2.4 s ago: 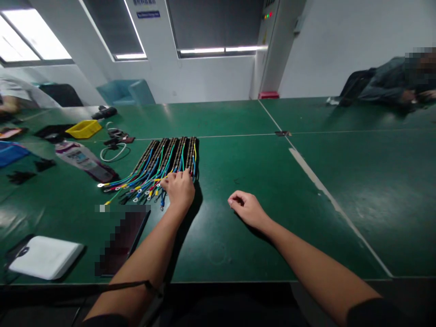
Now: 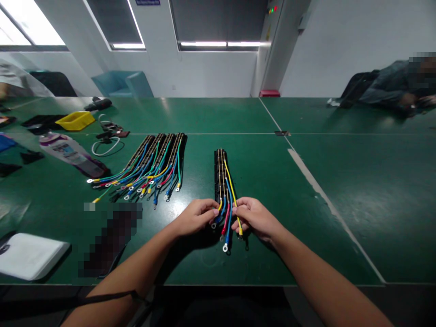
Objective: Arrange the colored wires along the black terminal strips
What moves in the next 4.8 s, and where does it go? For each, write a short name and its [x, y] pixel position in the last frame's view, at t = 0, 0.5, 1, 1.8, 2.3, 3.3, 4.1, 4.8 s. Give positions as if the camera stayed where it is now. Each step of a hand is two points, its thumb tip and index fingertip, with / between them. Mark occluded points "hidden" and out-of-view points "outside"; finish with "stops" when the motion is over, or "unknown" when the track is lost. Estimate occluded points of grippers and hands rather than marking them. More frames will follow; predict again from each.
black terminal strip with colored wires: [223, 185] [223, 186] [223, 185] [230, 183] [229, 182] stops
left hand: [219, 211]/[221, 215] [222, 223]/[224, 211] [224, 218]/[227, 218] [215, 220]/[214, 217] [215, 215]/[212, 216] [220, 212]/[214, 215] [220, 211]/[215, 215] [221, 210]/[216, 212]
right hand: [230, 210]/[232, 209] [224, 210]/[224, 215] [223, 207]/[221, 212] [224, 202]/[218, 209] [220, 203]/[220, 213] [221, 201]/[223, 209] stops

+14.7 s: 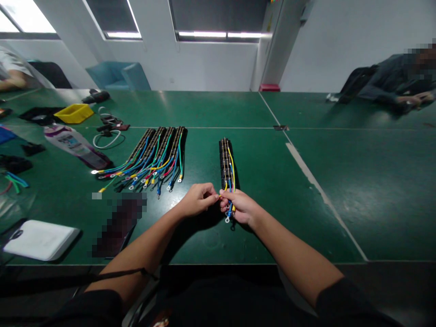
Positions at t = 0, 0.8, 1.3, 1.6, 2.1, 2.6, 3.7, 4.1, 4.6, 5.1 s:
left hand: [219, 197]/[214, 200] [220, 197]/[214, 201] [220, 195]/[215, 201] [221, 194]/[217, 204] [222, 199]/[212, 208] [222, 199]/[213, 208] [223, 200]/[219, 199] [224, 194]/[218, 197] [225, 188]/[215, 194] [222, 194]/[222, 194]

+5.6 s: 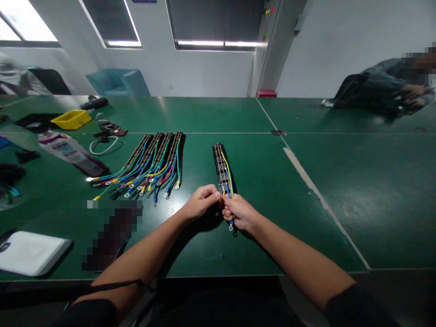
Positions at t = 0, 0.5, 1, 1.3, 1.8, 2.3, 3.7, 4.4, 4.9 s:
left hand: [222, 194]/[217, 200] [221, 193]/[216, 199] [221, 193]/[215, 200] [223, 193]/[214, 200] [223, 192]/[215, 200] [223, 193]/[216, 200] [223, 194]/[214, 202] [223, 208]/[216, 214] [222, 209]/[216, 213]

